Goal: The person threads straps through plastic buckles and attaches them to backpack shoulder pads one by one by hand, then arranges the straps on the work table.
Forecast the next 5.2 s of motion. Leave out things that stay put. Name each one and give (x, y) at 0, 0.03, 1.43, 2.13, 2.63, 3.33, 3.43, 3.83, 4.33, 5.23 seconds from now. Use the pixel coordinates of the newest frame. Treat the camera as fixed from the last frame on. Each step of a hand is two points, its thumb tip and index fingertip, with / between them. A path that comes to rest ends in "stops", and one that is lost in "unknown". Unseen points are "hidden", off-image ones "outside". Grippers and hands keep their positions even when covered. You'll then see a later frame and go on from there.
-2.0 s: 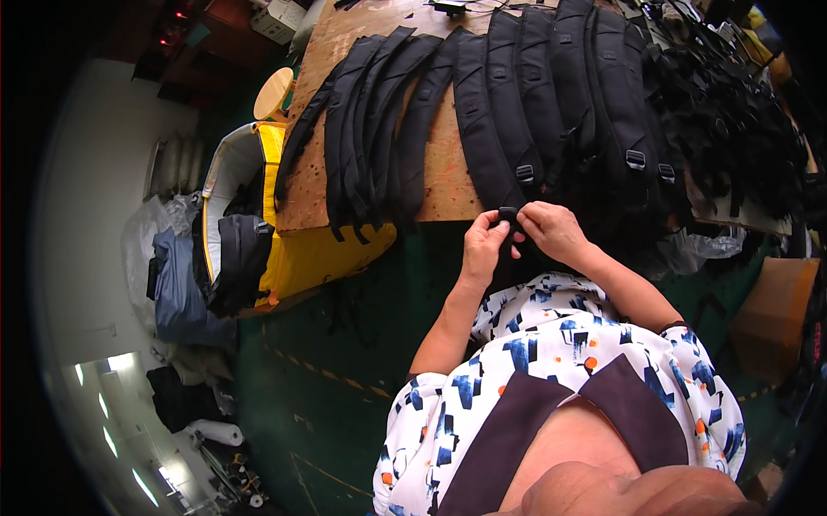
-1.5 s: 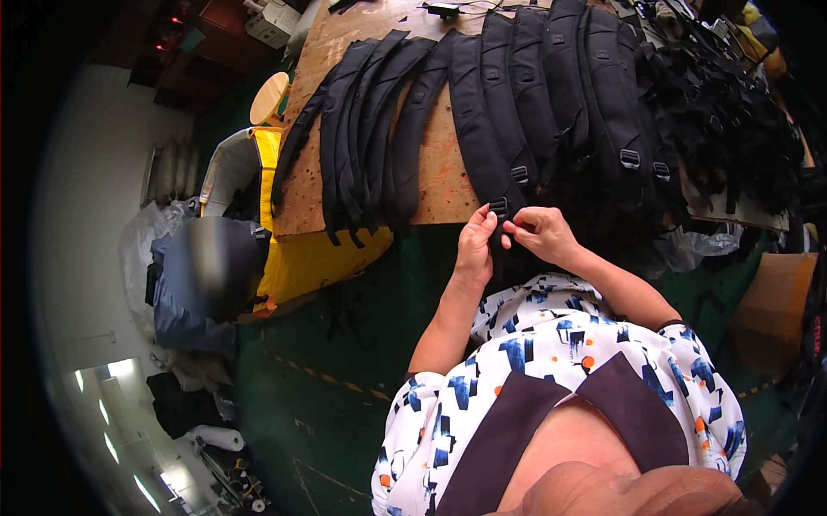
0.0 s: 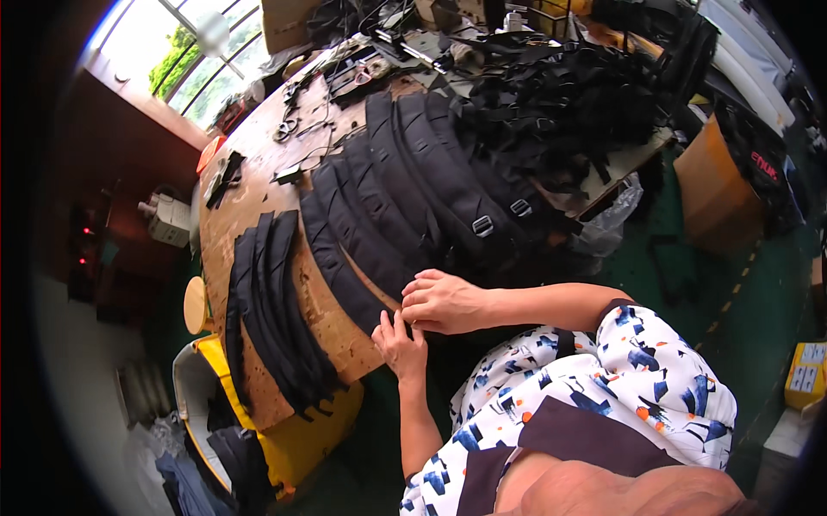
black padded shoulder pad: (333, 268) (334, 267) (343, 270) (343, 282) stops
bunch of black webbing straps with buckles: hidden hidden (449, 8) (368, 374) (387, 363) (377, 412) (368, 415) (361, 407) (357, 413) (385, 394)
left hand: (413, 321)/(397, 308) (412, 321)/(398, 308) (433, 305)/(428, 288) (358, 353)/(356, 330) (400, 337)/(379, 324) (382, 391)/(383, 376) (369, 391)/(369, 377) (386, 384)/(364, 373) (370, 404)/(357, 388) (395, 394)/(393, 369)
right hand: (416, 325)/(413, 316) (427, 306)/(423, 298) outside (483, 323)/(455, 324) (423, 361)/(400, 334) (389, 381)/(384, 386) (378, 385)/(375, 389) (351, 372)/(351, 374) (383, 271)/(380, 271) (409, 373)/(402, 369)

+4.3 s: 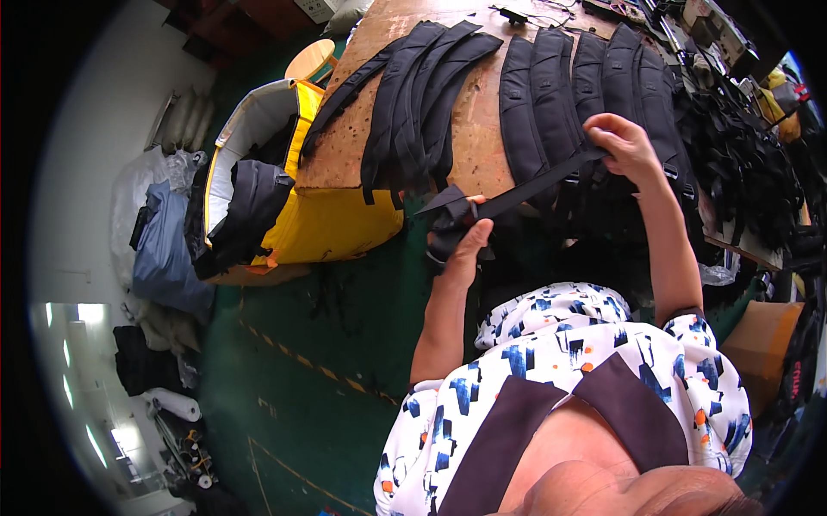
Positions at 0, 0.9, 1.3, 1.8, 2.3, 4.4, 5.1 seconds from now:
black padded shoulder pad: (519, 116) (519, 116) (519, 116) (516, 122) (520, 124) (536, 119) (538, 109)
bunch of black webbing straps with buckles: (455, 222) (499, 225) (467, 235) (494, 234) (500, 234) (512, 214) (516, 213)
left hand: (490, 218)/(481, 198) (519, 229)/(524, 210) (481, 229)/(488, 220) (510, 228)/(516, 227) (525, 232)/(523, 220) (514, 222)/(511, 225) (526, 199)/(533, 208)
right hand: (590, 128)/(584, 127) (534, 224)/(532, 216) (538, 235)/(547, 235) (533, 207)/(537, 215) (531, 210)/(534, 218) (538, 216)/(540, 212) (537, 203)/(539, 201)

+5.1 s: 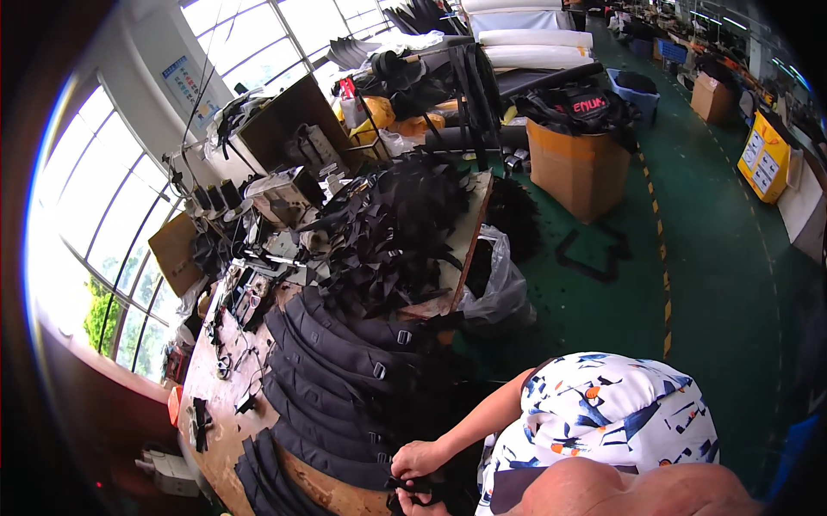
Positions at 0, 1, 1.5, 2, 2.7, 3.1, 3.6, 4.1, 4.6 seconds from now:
black padded shoulder pad: (323, 455) (329, 466) (291, 405) (315, 404) stops
bunch of black webbing straps with buckles: (411, 488) (407, 502) outside (403, 511) outside outside outside outside outside
left hand: (403, 473)/(412, 468) (407, 486)/(402, 479) (410, 494)/(386, 492) (415, 498)/(394, 495) (402, 500)/(373, 506) (402, 504)/(379, 509) outside outside outside
right hand: (403, 474)/(403, 470) (363, 476)/(356, 462) (326, 419)/(309, 411) (390, 500)/(372, 496) (369, 510)/(357, 510) (333, 478)/(327, 479) (342, 442)/(337, 438) (333, 435)/(331, 430) outside

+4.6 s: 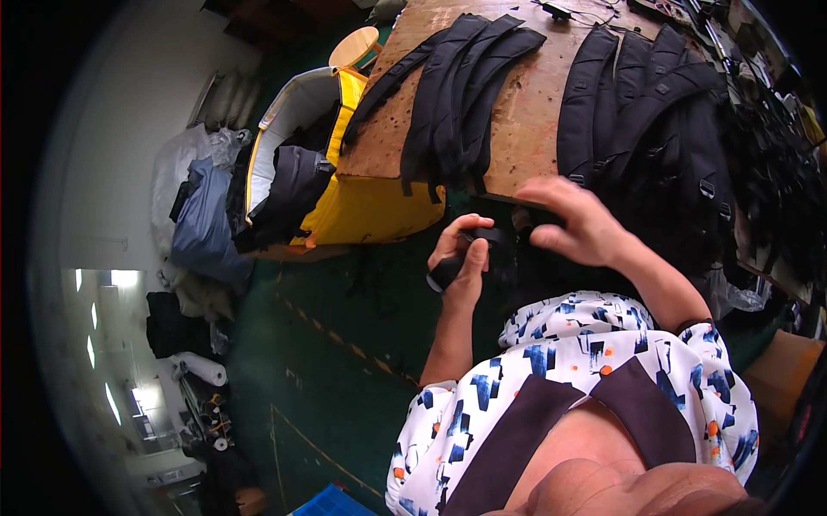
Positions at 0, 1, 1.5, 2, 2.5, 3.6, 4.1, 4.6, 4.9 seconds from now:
black padded shoulder pad: (482, 95) (482, 95) (482, 95) (530, 139) (536, 138) stops
bunch of black webbing straps with buckles: (470, 248) (439, 252) (468, 247) (517, 232) (519, 240) (532, 230) (539, 225) (544, 223) (546, 223)
left hand: (482, 238)/(473, 215) (434, 244)/(439, 227) (476, 237)/(474, 221) (524, 228)/(528, 223) (528, 241)/(528, 237) (539, 234)/(539, 218) (545, 226)/(546, 212) (549, 229)/(544, 218) (554, 232)/(549, 216)
right hand: (536, 230)/(531, 182) (461, 135)/(472, 143) (496, 98)/(499, 106) (555, 211)/(553, 220) (541, 214)/(546, 223) (546, 225)/(551, 218) (557, 227)/(559, 238) (556, 215)/(559, 218) (557, 214)/(562, 214)

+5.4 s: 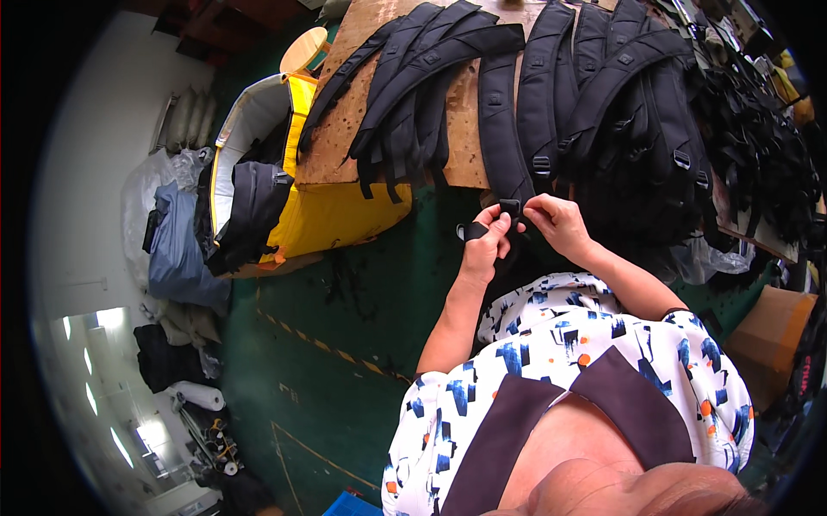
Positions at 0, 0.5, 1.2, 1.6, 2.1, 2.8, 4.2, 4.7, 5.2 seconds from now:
black padded shoulder pad: (499, 124) (498, 120) (514, 114) (574, 70) (603, 51) (584, 72) stops
bunch of black webbing straps with buckles: (507, 210) (503, 206) (485, 233) (463, 233) (476, 240) (482, 237) (475, 221) (409, 229) (425, 232)
left hand: (508, 212)/(509, 204) (499, 202)/(504, 195) (520, 226)/(516, 204) (501, 215)/(489, 192) (515, 224)/(516, 199) (525, 234)/(521, 213) (504, 236)/(463, 191) (419, 236)/(388, 211) (427, 235)/(425, 220)
right hand: (528, 213)/(528, 205) (528, 227)/(533, 225) (543, 150)/(544, 121) (615, 128)/(618, 85) (621, 82)/(634, 60) (557, 142)/(560, 113) (479, 206)/(484, 193) (403, 226)/(395, 204) (385, 132)/(378, 128)

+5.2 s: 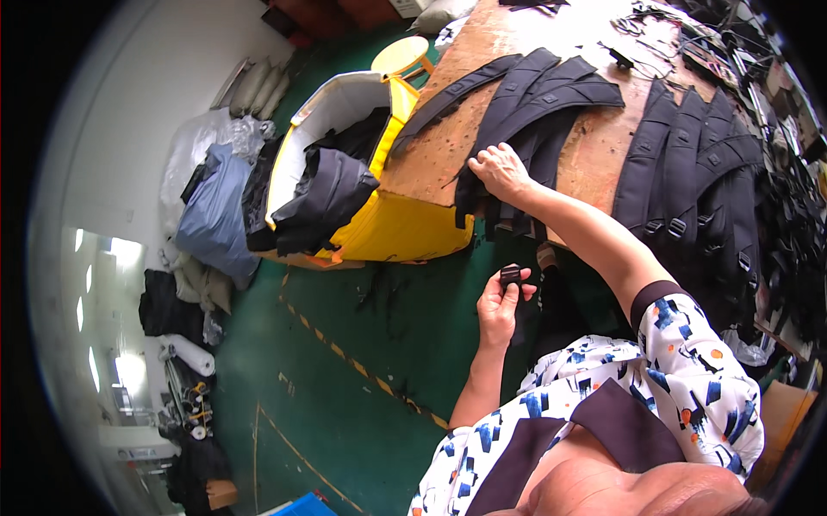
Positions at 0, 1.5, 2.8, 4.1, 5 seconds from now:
black padded shoulder pad: (535, 107) (607, 179) (605, 182) stops
bunch of black webbing straps with buckles: (510, 276) (577, 295) (585, 280) (593, 273) (588, 273)
left hand: (513, 279)/(513, 264) (576, 297)/(575, 280) (585, 278)/(586, 266) (595, 282)/(594, 265) (592, 281)/(585, 267)
right hand: (484, 167)/(478, 160) (589, 278)/(592, 286) (590, 298)/(598, 291) (605, 274)/(607, 274) (601, 277)/(605, 276)

